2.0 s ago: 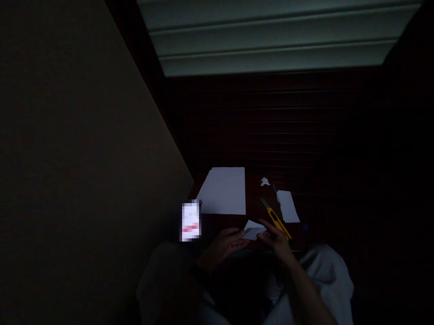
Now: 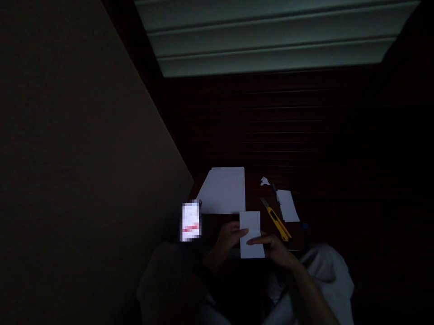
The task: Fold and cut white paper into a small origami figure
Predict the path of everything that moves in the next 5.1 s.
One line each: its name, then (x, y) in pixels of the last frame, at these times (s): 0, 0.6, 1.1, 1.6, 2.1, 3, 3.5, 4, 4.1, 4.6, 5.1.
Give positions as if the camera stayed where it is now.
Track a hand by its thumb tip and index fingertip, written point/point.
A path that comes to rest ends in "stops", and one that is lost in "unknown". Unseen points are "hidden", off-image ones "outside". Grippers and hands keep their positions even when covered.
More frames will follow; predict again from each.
small creased white paper: (251, 234) (253, 232) (253, 226) (253, 222) (254, 222) (256, 227) (257, 227) (258, 227) (258, 227) (258, 230) (258, 231)
left hand: (248, 230)/(246, 228) (248, 228)/(248, 227) (248, 227)/(246, 220) (244, 227)/(240, 218) (253, 240)/(254, 235) (250, 228)/(250, 229) (251, 226)/(245, 222) (253, 228)/(249, 224) stops
right hand: (256, 256)/(250, 244) (257, 258)/(252, 247) (258, 243)/(254, 239) (259, 239)/(257, 237) (261, 238)/(257, 232) (263, 232)/(260, 233) (263, 229)/(264, 223) (262, 230)/(261, 229) stops

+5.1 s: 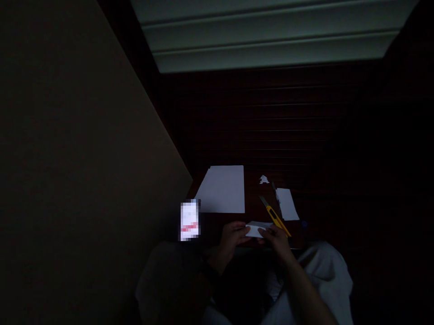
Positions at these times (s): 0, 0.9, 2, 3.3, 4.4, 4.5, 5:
left hand: (249, 227)/(246, 225) (249, 230)/(249, 226) (246, 229)/(249, 228) (251, 237)/(253, 236) (245, 233)/(246, 229) (247, 233)/(249, 234) (252, 235)/(253, 237)

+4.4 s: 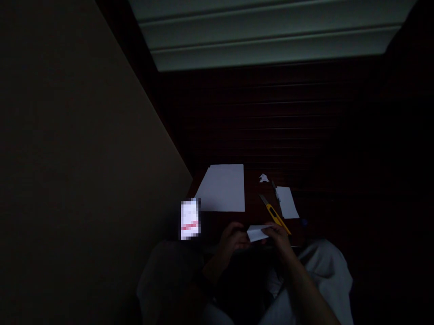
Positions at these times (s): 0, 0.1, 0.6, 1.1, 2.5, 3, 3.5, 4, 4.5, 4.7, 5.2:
small creased white paper: (257, 233) (258, 231) (256, 236) (257, 235) (262, 237) (263, 236) (261, 237) (261, 238) (257, 232) (253, 224) (255, 224)
left hand: (245, 231)/(247, 227) (247, 231)/(250, 233) (252, 233)/(253, 235) (252, 231)/(253, 227) (251, 227)/(252, 222) (253, 226)/(254, 225) (250, 226)/(252, 225) (247, 221)/(250, 228) (247, 226)/(247, 233) (242, 223)/(243, 227) (244, 221)/(246, 232)
right hand: (264, 229)/(263, 227) (264, 229)/(263, 227) (264, 231)/(261, 228) (263, 231)/(262, 228) (262, 233)/(261, 227) (264, 233)/(262, 226) (263, 234)/(260, 228) (264, 234)/(261, 230) (264, 232)/(260, 221) (262, 229)/(266, 222) (262, 231)/(251, 231)

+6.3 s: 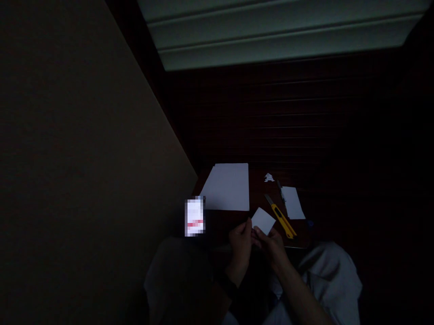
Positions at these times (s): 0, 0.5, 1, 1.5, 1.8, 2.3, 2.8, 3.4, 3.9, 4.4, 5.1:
small creased white paper: (263, 221) (264, 221) (265, 224) (261, 233) (262, 241) (259, 239) (260, 241) (258, 247) (249, 254) (248, 255) (253, 250)
left hand: (252, 221)/(256, 228) (252, 221)/(257, 228) (254, 229)/(255, 230) (251, 230)/(253, 227) (249, 231)/(252, 232) (252, 234)/(257, 238) (246, 225)/(254, 237) (254, 237)/(256, 229) (253, 238)/(254, 233) (251, 237)/(247, 231) (247, 232)/(249, 236)
right hand: (260, 229)/(257, 225) (259, 230)/(259, 227) (260, 226)/(261, 223) (255, 233)/(256, 232) (274, 227)/(265, 231) (265, 239)/(260, 235) (264, 237)/(260, 234) (262, 240)/(259, 237) (262, 240)/(260, 239) (259, 239)/(257, 232) (261, 234)/(260, 226)

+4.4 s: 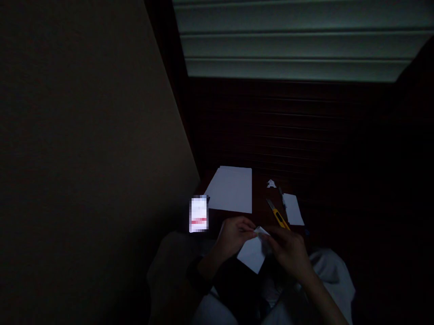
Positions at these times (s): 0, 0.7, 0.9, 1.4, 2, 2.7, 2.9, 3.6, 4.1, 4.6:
left hand: (259, 233)/(255, 228) (255, 229)/(255, 234) (256, 230)/(255, 234) (258, 233)/(256, 235) (257, 234)/(255, 236) (255, 232)/(254, 233) (256, 232)/(255, 233) (259, 237)/(257, 233) (260, 244)/(257, 237) (259, 242)/(257, 235)
right hand: (267, 236)/(264, 230) (268, 231)/(266, 225) (268, 233)/(265, 225) (267, 234)/(264, 226) (270, 230)/(271, 235) (268, 231)/(270, 240) (267, 236)/(265, 231) (266, 239)/(265, 236) (266, 235)/(264, 241) (264, 238)/(262, 235)

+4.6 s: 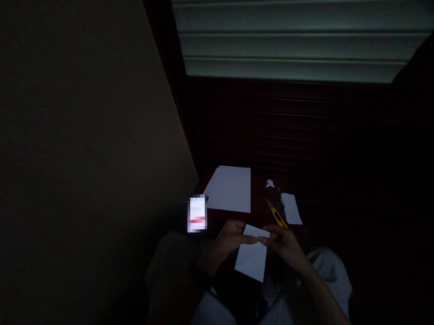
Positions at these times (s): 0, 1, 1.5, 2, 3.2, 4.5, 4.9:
small creased white paper: (253, 253) (252, 256) (251, 262) (250, 264) (235, 242) (247, 249) (258, 260)
left hand: (258, 242)/(256, 235) (263, 248)/(259, 226) (264, 255)/(261, 230) (263, 257)/(262, 242) (237, 215)/(234, 229) (249, 220)/(249, 228) (253, 236)/(255, 236)
right hand: (263, 237)/(261, 234) (258, 236)/(258, 236) (257, 235)/(260, 241) (254, 233)/(256, 238) (273, 235)/(276, 245) (264, 231)/(262, 232) (265, 232)/(267, 240)

